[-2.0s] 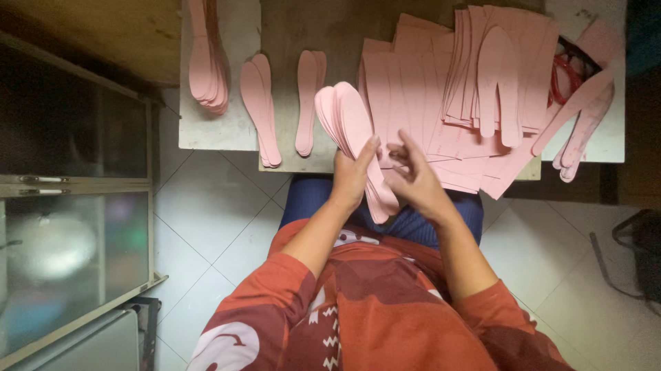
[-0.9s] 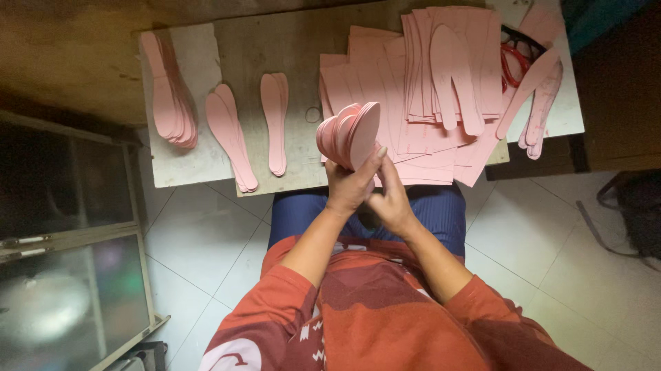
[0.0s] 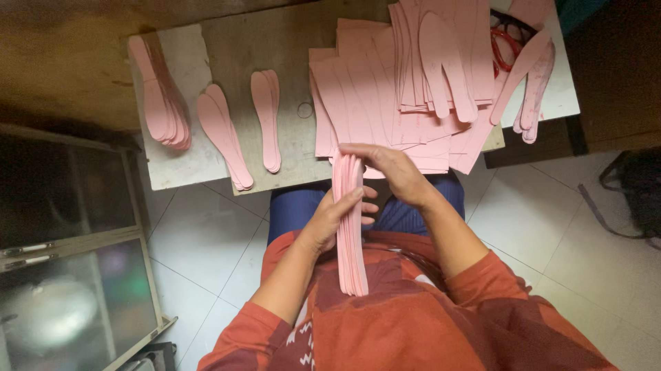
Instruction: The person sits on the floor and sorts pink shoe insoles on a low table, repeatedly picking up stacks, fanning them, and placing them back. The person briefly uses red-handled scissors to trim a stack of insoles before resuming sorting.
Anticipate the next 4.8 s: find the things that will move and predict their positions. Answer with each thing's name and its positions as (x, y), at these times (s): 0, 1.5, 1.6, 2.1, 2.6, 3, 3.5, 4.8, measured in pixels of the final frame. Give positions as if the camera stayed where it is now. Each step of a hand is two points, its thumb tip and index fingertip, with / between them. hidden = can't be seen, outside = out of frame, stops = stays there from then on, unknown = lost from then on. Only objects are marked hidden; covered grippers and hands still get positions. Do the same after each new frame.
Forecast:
thick stack of pink insoles: (350, 222) (363, 90) (358, 90) (360, 82) stops
stack of pink insoles: (223, 136) (223, 130) (225, 130) (226, 132) (342, 133) (349, 147) (348, 151) (342, 160)
left hand: (358, 191)/(365, 185) (253, 148)/(216, 149) (259, 152)/(223, 154) (248, 153)/(230, 157) (357, 183)/(340, 164) (356, 177)/(362, 166) (343, 169)/(351, 161) (335, 169)/(335, 159)
right hand: (375, 152)/(347, 149) (394, 115)/(389, 122) (394, 118)/(397, 115) (393, 127)/(414, 105) (347, 149)/(348, 140) (370, 151)/(370, 140) (383, 140)/(380, 132) (378, 154)/(368, 146)

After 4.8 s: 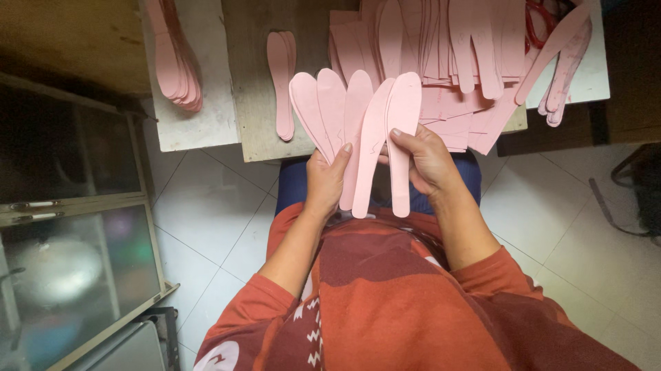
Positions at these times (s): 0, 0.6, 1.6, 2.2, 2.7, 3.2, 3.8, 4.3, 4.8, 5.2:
stack of pink insoles: (359, 134) (364, 135) (352, 133) (377, 139) (344, 133) (330, 129) (318, 118) (316, 106) (297, 132) (297, 132)
stack of pink insoles: (473, 39) (473, 39) (473, 39) (473, 39) (468, 42) (478, 43) (480, 31) (452, 51) (300, 114) (367, 114)
left hand: (349, 146)/(349, 135) (358, 151)/(367, 143) (351, 149)/(353, 142) (387, 158)/(381, 146) (346, 151)/(342, 148) (327, 151)/(326, 148) (322, 140)/(289, 120) (324, 133)/(291, 111) (319, 126)/(329, 132) (350, 133)/(372, 135)
right hand: (395, 132)/(385, 123) (391, 134)/(385, 127) (395, 135)/(391, 126) (390, 135)/(385, 121) (457, 82)/(476, 68) (474, 86)/(501, 76) (470, 83)/(495, 61) (445, 104)/(457, 84) (379, 154)/(354, 152) (387, 132)/(374, 121)

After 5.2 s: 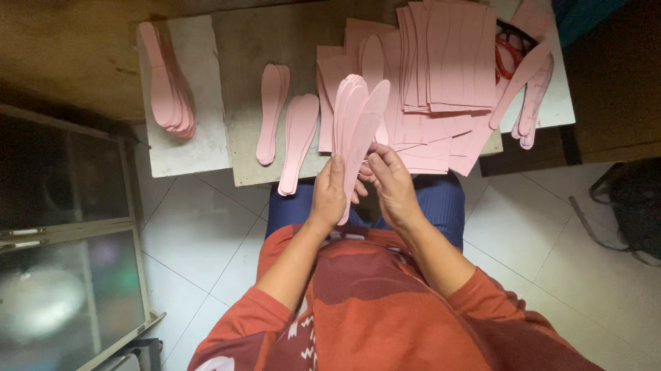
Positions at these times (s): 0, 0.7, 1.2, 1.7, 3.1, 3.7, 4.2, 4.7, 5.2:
stack of pink insoles: (354, 139) (340, 156) (341, 158) (346, 163) (364, 173) (360, 163) (359, 164) (367, 162) (372, 164)
left hand: (339, 156)/(360, 158) (344, 165)/(336, 154) (348, 166)/(341, 155) (336, 166)/(349, 156) (350, 174)/(361, 167) (313, 158)/(340, 166) (343, 167)/(341, 155) (343, 170)/(342, 160) (360, 177)/(364, 165)
right hand: (374, 155)/(362, 145) (376, 162)/(374, 153) (379, 161)/(376, 162) (366, 167)/(362, 161) (366, 168)/(375, 149) (400, 156)/(395, 145) (382, 169)/(379, 148) (401, 159)/(400, 139) (382, 155)/(392, 138)

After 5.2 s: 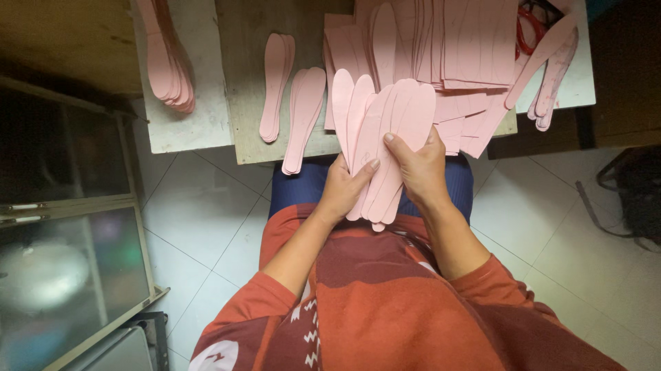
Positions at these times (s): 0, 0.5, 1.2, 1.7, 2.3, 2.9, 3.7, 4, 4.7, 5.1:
stack of pink insoles: (380, 144) (376, 140) (379, 147) (380, 142) (384, 150) (388, 153) (375, 183) (352, 166) (310, 125) (252, 104)
left hand: (366, 158)/(370, 146) (337, 141)/(355, 142) (365, 157)/(366, 144) (357, 145)/(362, 138) (362, 155)/(368, 147) (366, 161)/(382, 156) (395, 207)/(390, 191) (376, 181)/(377, 176) (337, 134)/(315, 122) (281, 135)/(261, 123)
right hand: (391, 134)/(401, 117) (401, 137)/(400, 120) (381, 149)/(383, 131) (391, 140)/(391, 125) (405, 134)/(395, 120) (401, 139)/(402, 113) (385, 150)/(417, 109) (383, 149)/(394, 108) (326, 173)/(321, 175) (380, 97)/(405, 75)

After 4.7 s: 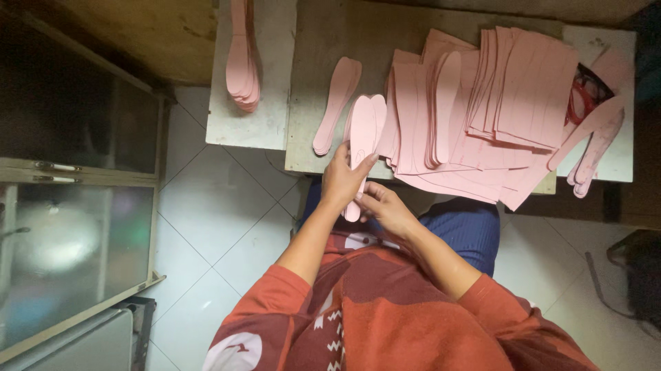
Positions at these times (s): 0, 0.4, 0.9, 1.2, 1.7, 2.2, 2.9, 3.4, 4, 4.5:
thick stack of pink insoles: (444, 106) (444, 106) (458, 106) (457, 105) (365, 71) (320, 60) (325, 67) stops
stack of pink insoles: (364, 146) (311, 117) (293, 52) (290, 45) (287, 57) (286, 66) stops
pile of pink sheets: (477, 115) (477, 115) (477, 115) (477, 115) (477, 115) (477, 115) (477, 115) (433, 120) (402, 123) (407, 119)
red-handled scissors: (580, 99) (580, 99) (580, 99) (580, 99) (580, 99) (580, 99) (580, 99) (580, 99) (580, 99) (546, 86)
left hand: (377, 159)/(355, 144) (321, 149)/(304, 134) (308, 84)/(280, 54) (294, 71)/(274, 39) (301, 114)/(272, 93) (288, 116)/(277, 97) (265, 111)/(244, 92) (254, 111)/(229, 93) (261, 100)/(228, 76) (400, 215)/(417, 183)
right hand: (357, 194)/(351, 194) (424, 134)/(451, 118) (439, 143)/(472, 119) (436, 149)/(472, 121) (357, 121)/(389, 86) (296, 100)/(329, 82) (550, 117)/(557, 119) (441, 105)/(496, 107) (526, 135)/(529, 132) (481, 107)/(507, 105)

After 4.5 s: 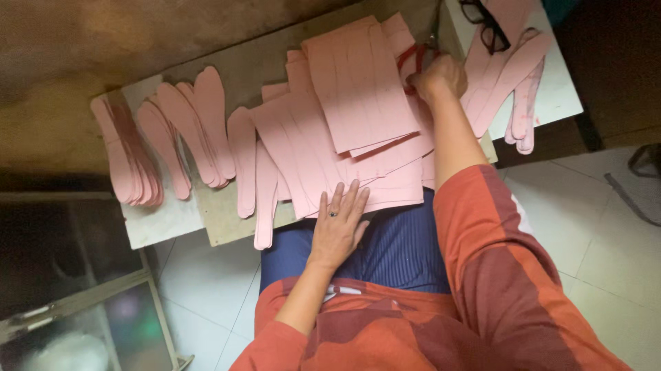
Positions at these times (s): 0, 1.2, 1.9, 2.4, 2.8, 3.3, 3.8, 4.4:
pile of pink sheets: (341, 124) (350, 122) (352, 103) (357, 73) (356, 81) (362, 87) (358, 103) (355, 104)
red-handled scissors: (429, 54) (505, 52) (471, 148) (434, 185) (422, 181) (438, 197) (408, 192) (345, 207)
left hand: (368, 223)/(367, 188) (362, 204)/(363, 161) (364, 173)/(358, 130) (342, 124)/(351, 109) (346, 125)/(351, 112) (351, 131)/(360, 120) (362, 178)/(345, 154) (299, 147)/(295, 147)
right hand: (408, 81)/(435, 67) (487, 65)/(502, 71) (427, 146)/(429, 134) (399, 174)/(405, 174) (389, 161)/(397, 161) (425, 173)/(428, 182) (404, 173)/(413, 175) (372, 190)/(395, 150)

